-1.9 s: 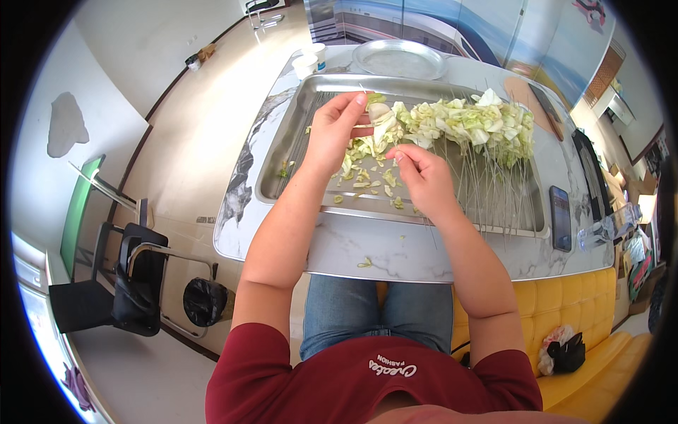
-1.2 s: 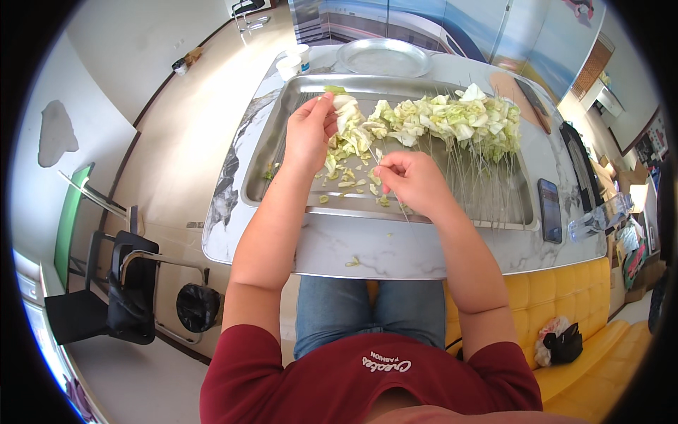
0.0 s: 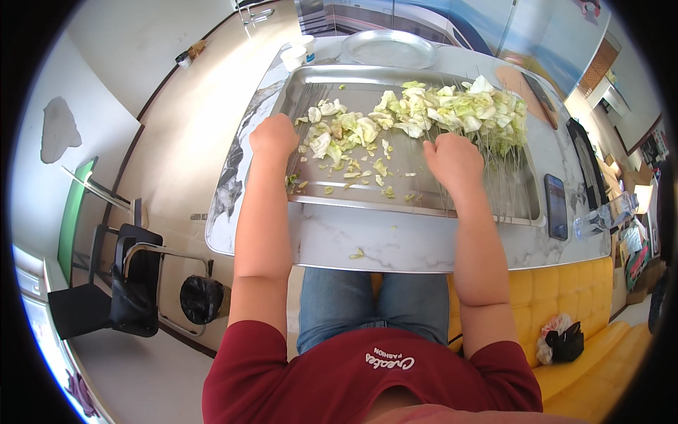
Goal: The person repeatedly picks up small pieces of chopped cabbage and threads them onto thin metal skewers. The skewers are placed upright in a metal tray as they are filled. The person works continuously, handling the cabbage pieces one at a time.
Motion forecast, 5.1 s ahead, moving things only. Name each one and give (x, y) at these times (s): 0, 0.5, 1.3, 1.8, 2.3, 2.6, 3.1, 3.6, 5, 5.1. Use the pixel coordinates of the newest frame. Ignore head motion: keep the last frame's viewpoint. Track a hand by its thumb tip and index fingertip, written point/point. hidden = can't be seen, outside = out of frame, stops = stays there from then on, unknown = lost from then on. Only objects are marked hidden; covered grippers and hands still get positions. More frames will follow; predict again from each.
thin metal skewer: hidden hidden hidden (400, 136) (414, 141) (414, 138) (412, 140) (388, 146) (400, 149) (400, 150)
small pale cabbage piece: hidden hidden hidden hidden hidden (325, 96) (331, 110) (345, 74) (351, 83) (353, 84)
left hand: (286, 134)/(286, 132) (291, 144)/(289, 137) (293, 141)/(288, 137) (389, 157)/(388, 163) (308, 113)/(309, 111) (324, 90)/(318, 89) (338, 110)/(334, 101) (340, 76)/(337, 73) (339, 89)/(340, 78) (345, 93)/(348, 83)
right hand: (429, 146)/(440, 157) (429, 148)/(436, 156) (428, 150)/(446, 163) (405, 130)/(393, 127) (416, 131)/(411, 134) (416, 130)/(411, 132) (413, 131)/(410, 133) (387, 150)/(382, 158) (398, 147)/(393, 158) (398, 149)/(393, 158)

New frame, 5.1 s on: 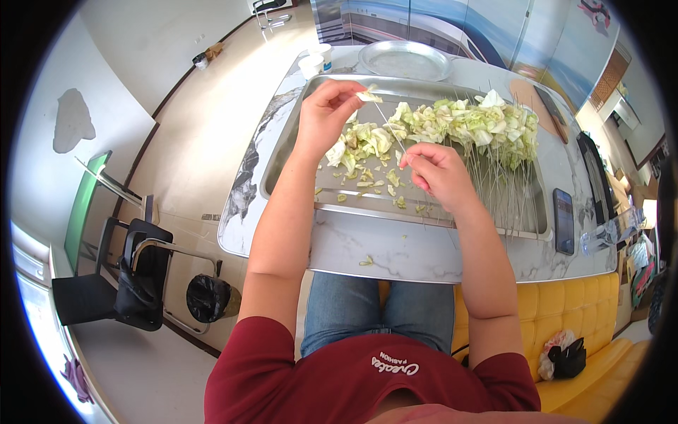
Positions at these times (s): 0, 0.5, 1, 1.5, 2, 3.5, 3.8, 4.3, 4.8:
small pale cabbage piece: (369, 95) (412, 123) (411, 123) (400, 132) (386, 145) hidden hidden hidden hidden
pale green cabbage piece: hidden hidden (338, 136) (346, 106) (356, 92) (402, 107) (403, 107) (399, 111) (380, 124)
left hand: (360, 103)/(364, 94) (348, 109)/(350, 94) (324, 142)/(336, 135) (340, 115)/(337, 109) (347, 101)/(346, 95) (330, 138)/(335, 131) (333, 140)/(342, 131) (346, 138)/(347, 134) (348, 98)/(346, 90)
right hand: (410, 160)/(405, 169) (420, 144)/(411, 150) (420, 143)/(410, 150) (412, 153)/(404, 161) (403, 165)/(398, 174) (416, 146)/(407, 153) (417, 146)/(408, 153) (412, 150)/(404, 158) (400, 162)/(396, 169)

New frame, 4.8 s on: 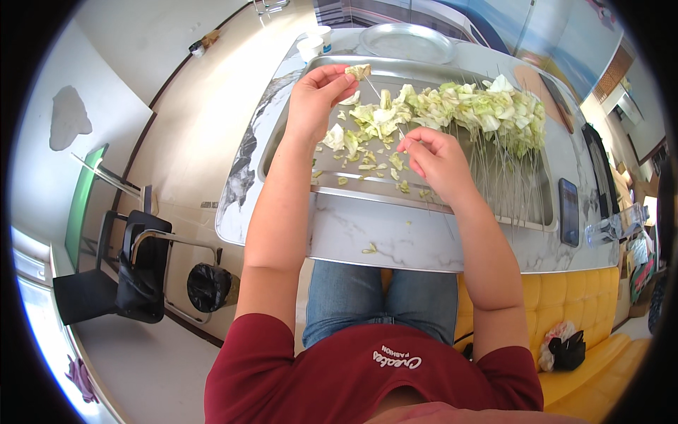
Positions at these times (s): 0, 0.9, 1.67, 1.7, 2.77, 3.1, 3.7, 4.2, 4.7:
thin metal skewer: (408, 146) (406, 147) (412, 142) (412, 142) (416, 138) (419, 138) (417, 137) (413, 148) (413, 142)
small pale cabbage piece: hidden hidden hidden hidden (417, 116) (422, 117) (411, 116) (399, 126) (401, 121)
pale green cabbage piece: (385, 106) (384, 106) (397, 100) (397, 99) (402, 98) (403, 99) (408, 96) (395, 108) (397, 105)
yellowish cabbage piece: (358, 72) (361, 72) (386, 82) (387, 82) (398, 75) (400, 74) (396, 76) (386, 88) (394, 91)
left hand: (350, 78)/(348, 71) (359, 86)/(350, 75) (379, 96)/(375, 83) (380, 96)/(376, 83) (407, 112)/(405, 101) (408, 113)/(408, 101) (403, 101)/(404, 104) (377, 85)/(386, 85) (383, 89)/(392, 92)
right hand: (405, 146)/(401, 153) (406, 143)/(397, 153) (411, 137)/(400, 144) (411, 138)/(401, 144) (413, 135)/(406, 138) (415, 132)/(405, 135) (414, 132)/(403, 134) (405, 140)/(397, 145) (406, 138)/(397, 142)

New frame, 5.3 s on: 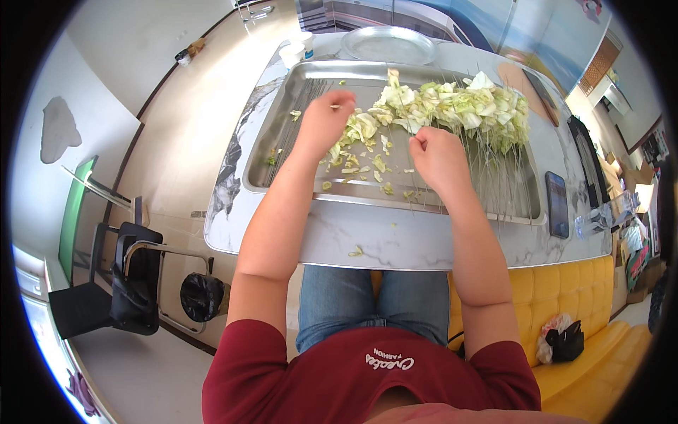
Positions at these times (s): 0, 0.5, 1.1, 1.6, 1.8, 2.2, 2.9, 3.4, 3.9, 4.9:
thin metal skewer: (414, 140) (401, 147) hidden hidden hidden hidden hidden hidden hidden hidden
thin metal skewer: hidden hidden hidden hidden (296, 142) (329, 140) (413, 141) (390, 147) stops
broad white cabbage leaf piece: (331, 102) (331, 102) (331, 102) (331, 102) (331, 102) (331, 102) (334, 103) (352, 77) (348, 82) (354, 88)
left hand: (354, 107)/(358, 102) (381, 162)/(396, 162) (295, 141)/(292, 135) (299, 133)/(298, 135) (294, 131)/(295, 137) (336, 127)/(336, 130) (324, 103)/(327, 95) (335, 84)/(336, 77) (329, 85)/(331, 83) (343, 91)/(342, 91)
right hand: (414, 143)/(417, 150) (407, 158)/(413, 162) (402, 143)/(413, 161) (401, 138)/(411, 158) (402, 137)/(413, 156) (398, 130)/(396, 136) (411, 125)/(398, 125) (386, 146)/(379, 156) stops

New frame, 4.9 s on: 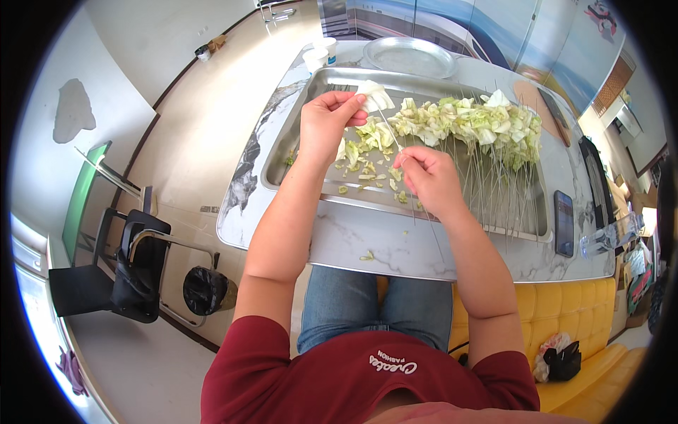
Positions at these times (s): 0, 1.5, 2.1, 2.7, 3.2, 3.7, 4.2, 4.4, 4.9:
thin metal skewer: (404, 157) (421, 148) (423, 133) (429, 141) (430, 142) (423, 137) (395, 164) (396, 163) (407, 156)
broad white cabbage leaf piece: (375, 98) (413, 116) (421, 111) (427, 110) (426, 109) (416, 113) (382, 143) (383, 143) (395, 134)
curled green cabbage piece: hidden (350, 123) (399, 125) (410, 127) (406, 126) (375, 103) (350, 86) (351, 86) (391, 110)
left hand: (364, 99)/(363, 99) (352, 128)/(351, 124) (399, 131)/(395, 124) (403, 139)/(406, 119) (403, 138)/(402, 115) (369, 105)/(368, 99) (341, 92)/(336, 85) (341, 93)/(336, 87) (374, 113)/(372, 104)
right hand: (403, 160)/(396, 169) (420, 143)/(409, 145) (411, 139)/(409, 128) (416, 137)/(414, 131) (417, 138)/(413, 131) (418, 140)/(406, 139) (396, 166)/(386, 175) (396, 166)/(387, 176) (403, 157)/(392, 165)

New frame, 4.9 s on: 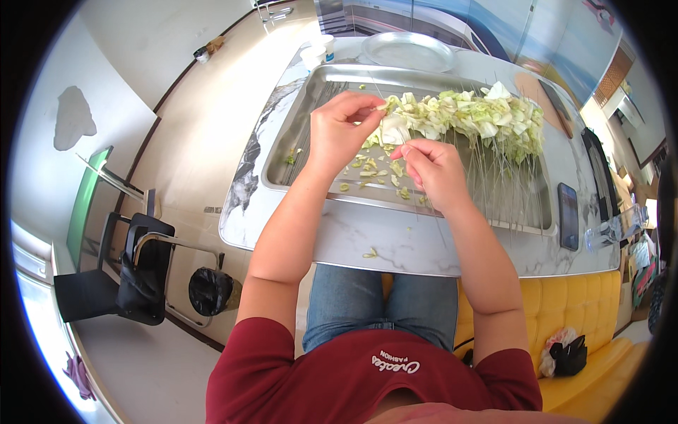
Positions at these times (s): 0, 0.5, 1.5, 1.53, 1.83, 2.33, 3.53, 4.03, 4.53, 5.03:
thin metal skewer: (408, 151) (407, 151) (423, 141) (422, 141) (422, 142) (421, 141) (411, 150) (410, 153) stops
broad white cabbage leaf piece: (395, 129) (392, 132) (412, 119) (412, 118) (412, 118) (411, 118) (396, 129) (397, 135) stops
curled green cabbage piece: (390, 105) (385, 112) (405, 96) (405, 94) (405, 95) (405, 95) (381, 111) (383, 115) (375, 120) (377, 120)
white cabbage piece: hidden hidden (345, 137) (346, 134) (337, 125) (341, 163) stops
left hand: (373, 109)/(371, 99) (373, 121)/(381, 111) (335, 131)/(336, 126) (335, 125)/(335, 121) (334, 120)/(333, 117) (326, 146)/(329, 135) (340, 85)/(336, 70) (335, 87)/(326, 77) (336, 89)/(333, 82) (334, 92)/(329, 85)
right hand: (403, 152)/(393, 160) (403, 151)/(395, 156) (416, 140)/(406, 143) (417, 139)/(406, 142) (417, 139)/(408, 142) (417, 138)/(408, 142) (407, 151)/(400, 154) (406, 155)/(400, 157) stops

